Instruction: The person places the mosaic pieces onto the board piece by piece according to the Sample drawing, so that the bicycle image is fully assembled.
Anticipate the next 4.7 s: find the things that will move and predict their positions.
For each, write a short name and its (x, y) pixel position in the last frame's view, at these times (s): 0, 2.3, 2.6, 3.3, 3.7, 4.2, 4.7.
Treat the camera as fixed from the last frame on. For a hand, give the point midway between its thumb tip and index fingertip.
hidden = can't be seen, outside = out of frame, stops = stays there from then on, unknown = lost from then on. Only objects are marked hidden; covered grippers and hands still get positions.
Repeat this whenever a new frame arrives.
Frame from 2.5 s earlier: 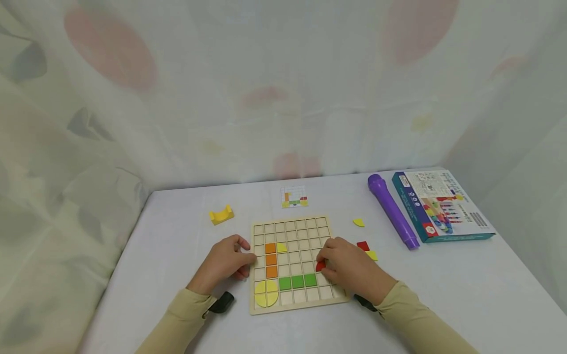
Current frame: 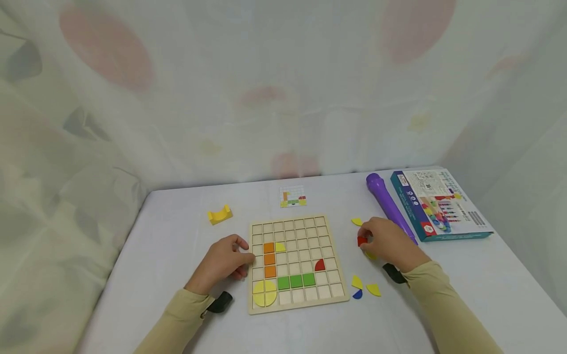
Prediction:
red square mosaic piece: (362, 241) (331, 263) stops
right hand: (355, 246) (325, 267) (324, 268) (335, 251) (348, 240) (349, 241) (358, 247)

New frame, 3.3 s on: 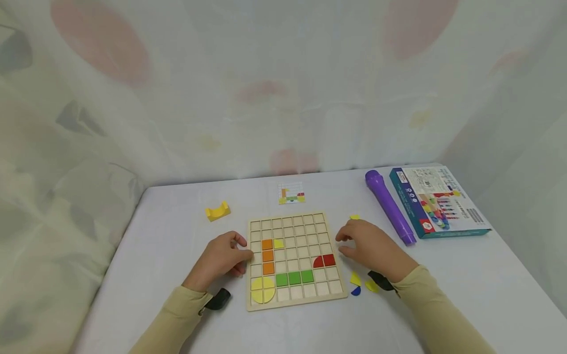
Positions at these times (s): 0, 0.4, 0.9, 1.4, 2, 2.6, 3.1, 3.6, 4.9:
yellow quarter-circle mosaic piece: (370, 253) (370, 253) (370, 253) (370, 253) (370, 253) (362, 247) (357, 250) (332, 266) (320, 277)
right hand: (334, 248) (346, 237) (348, 238) (356, 245) (367, 251) (353, 251) (350, 255) (326, 270) (317, 278)

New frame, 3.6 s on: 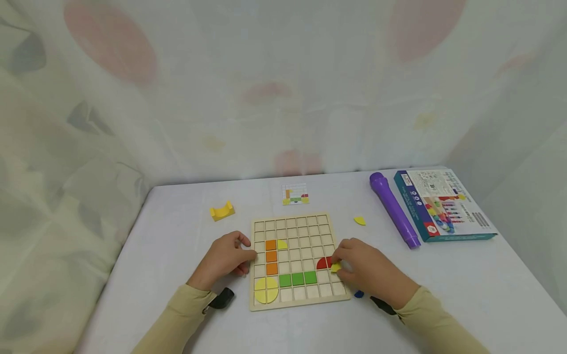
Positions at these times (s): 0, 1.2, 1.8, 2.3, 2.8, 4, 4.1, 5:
yellow quarter-circle mosaic piece: (336, 267) (324, 278) stops
yellow quarter-circle mosaic piece: (359, 281) (359, 281) (359, 281) (359, 281) (358, 280) (336, 273) stops
right hand: (330, 271) (321, 280) (336, 277) (358, 283) (348, 286) (328, 278) stops

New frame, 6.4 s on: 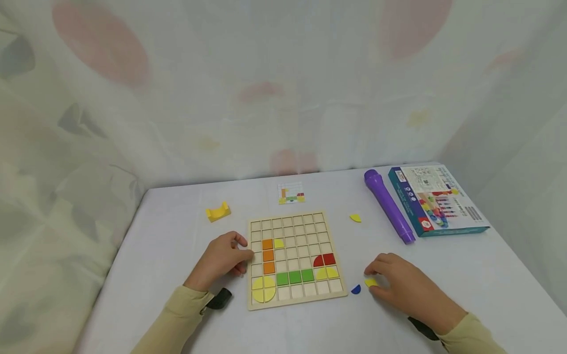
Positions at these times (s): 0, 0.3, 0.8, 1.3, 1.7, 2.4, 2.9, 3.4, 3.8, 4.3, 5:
yellow quarter-circle mosaic piece: (371, 283) (372, 285) (362, 281) (329, 285) (324, 286) stops
yellow quarter-circle mosaic piece: (355, 217) (355, 217) (355, 217) (355, 217) (355, 217) (355, 217) (355, 217) (355, 218) (355, 218) (351, 224) (345, 238)
right hand: (361, 288) (363, 293) (354, 289) (323, 290) (316, 290) (316, 290) (326, 256) (347, 221) (349, 222) (342, 227) (335, 243)

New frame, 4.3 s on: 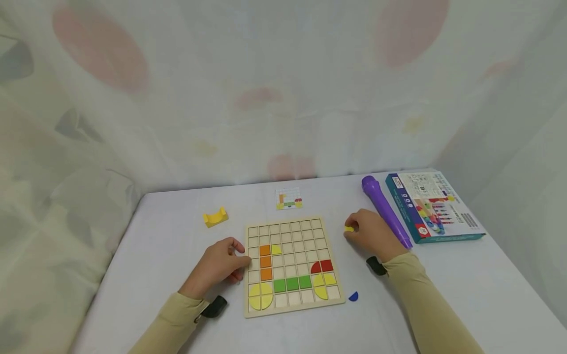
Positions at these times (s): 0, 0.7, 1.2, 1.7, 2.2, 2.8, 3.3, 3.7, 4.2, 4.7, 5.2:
yellow quarter-circle mosaic piece: (349, 229) (342, 244) (339, 283) (334, 290) (333, 291) (332, 291) (332, 291) (332, 291) (332, 291) (332, 291) hidden
blue semicircle mosaic piece: (353, 297) (353, 297) (353, 297) (353, 297) (353, 297) (353, 297) (353, 297) (354, 296) (353, 295) (354, 290) (327, 284)
right hand: (340, 232) (333, 249) (331, 289) (325, 296) (330, 293) (330, 293) (347, 298) (348, 302) (347, 304) (348, 299) (322, 290)

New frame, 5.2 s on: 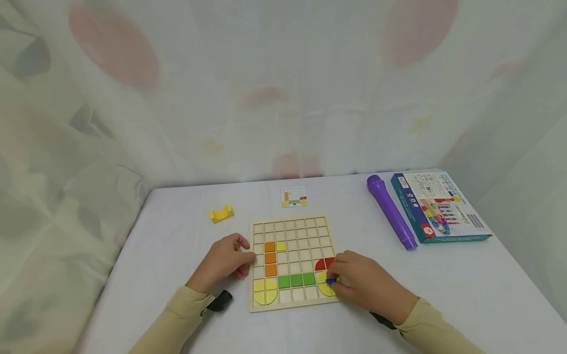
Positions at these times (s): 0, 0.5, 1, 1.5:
blue semicircle mosaic piece: (331, 281) (300, 289) stops
right hand: (325, 287) (296, 294) stops

